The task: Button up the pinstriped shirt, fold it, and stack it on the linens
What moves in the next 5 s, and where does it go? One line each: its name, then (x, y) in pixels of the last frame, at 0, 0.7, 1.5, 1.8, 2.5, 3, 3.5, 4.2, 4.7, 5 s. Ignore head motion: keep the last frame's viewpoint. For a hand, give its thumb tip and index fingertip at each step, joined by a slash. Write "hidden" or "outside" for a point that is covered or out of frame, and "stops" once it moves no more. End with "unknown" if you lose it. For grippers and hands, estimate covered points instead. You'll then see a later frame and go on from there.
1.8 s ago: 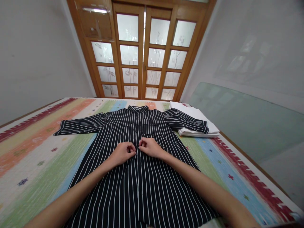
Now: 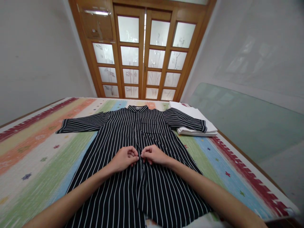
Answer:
left hand: (140, 159)/(138, 157) (141, 158)/(136, 156) (142, 159)/(140, 160) (142, 161)/(139, 159) (140, 159)/(136, 155) (139, 159)/(132, 155) (138, 160)/(131, 156) (132, 134)/(129, 128) (135, 124)/(132, 119) (134, 119)/(132, 116)
right hand: (141, 156)/(141, 158) (141, 156)/(142, 158) (142, 161)/(140, 160) (142, 162)/(140, 160) (141, 163)/(140, 161) (140, 162)/(139, 159) (142, 160)/(140, 159) (146, 132)/(147, 126) (144, 126)/(146, 121) (148, 124)/(148, 121)

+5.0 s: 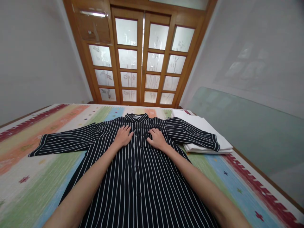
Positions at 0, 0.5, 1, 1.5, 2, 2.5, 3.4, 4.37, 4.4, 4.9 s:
black pinstriped shirt: (136, 170) (136, 170) (136, 170) (136, 170) (136, 170) (136, 170) (136, 170) (137, 163) stops
left hand: (132, 132)/(130, 127) (133, 128)/(133, 124) (134, 123)/(133, 121) (135, 120)/(134, 119) (135, 121)/(133, 118) (134, 132)/(135, 127) (135, 172)/(136, 158) outside outside (139, 226)/(138, 226)
right hand: (148, 137)/(148, 133) (137, 129)/(138, 124) (137, 123)/(139, 120) (137, 119)/(140, 117) (138, 121)/(140, 117) (134, 140)/(132, 131) (143, 208)/(135, 182) (153, 227)/(147, 220) (154, 226)/(147, 219) outside/(147, 226)

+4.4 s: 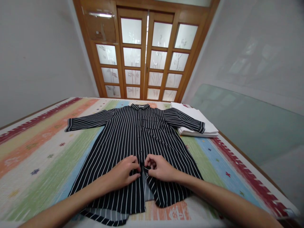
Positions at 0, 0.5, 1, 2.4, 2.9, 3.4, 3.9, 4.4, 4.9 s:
left hand: (139, 176)/(140, 175) (141, 170)/(140, 171) (142, 171)/(141, 170) (144, 168)/(140, 167) (140, 170)/(139, 164) (141, 169)/(138, 167) (139, 170)/(142, 172) (134, 214)/(142, 191) (133, 195)/(135, 195)
right hand: (151, 173)/(146, 167) (146, 173)/(146, 172) (146, 170)/(145, 169) (141, 173)/(144, 172) (141, 170)/(143, 172) (142, 171)/(144, 172) (144, 168)/(144, 169) (163, 201)/(160, 195) (163, 177)/(152, 172)

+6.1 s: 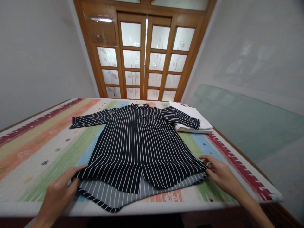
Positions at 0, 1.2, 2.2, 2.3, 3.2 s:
left hand: (76, 177)/(87, 166) (131, 192)/(132, 187) (145, 211)/(140, 202) (143, 212)/(139, 203) (139, 201)/(150, 193)
right hand: (207, 169)/(199, 159) (157, 182)/(153, 182) (154, 203)/(158, 200) (154, 205)/(159, 200) (157, 203)/(152, 199)

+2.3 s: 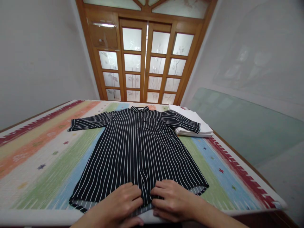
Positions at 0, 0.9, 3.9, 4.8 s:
left hand: (142, 221)/(138, 212) (138, 210)/(149, 201) unknown
right hand: (154, 214)/(159, 208) (157, 211)/(152, 207) unknown

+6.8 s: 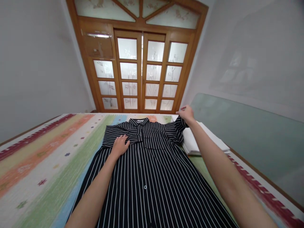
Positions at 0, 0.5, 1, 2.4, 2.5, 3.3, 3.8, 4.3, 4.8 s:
left hand: (129, 141)/(128, 137) (129, 141)/(128, 137) (133, 142)/(132, 135) (137, 145)/(142, 142) (138, 145)/(142, 142) (136, 140)/(136, 136) (120, 138)/(114, 135) (129, 136)/(125, 131) (134, 140)/(133, 132)
right hand: (176, 113)/(180, 110) (146, 132)/(143, 132) (147, 138)/(145, 137) (146, 145)/(148, 136) (154, 144)/(153, 138) (165, 136)/(163, 132) (153, 135)/(159, 129) stops

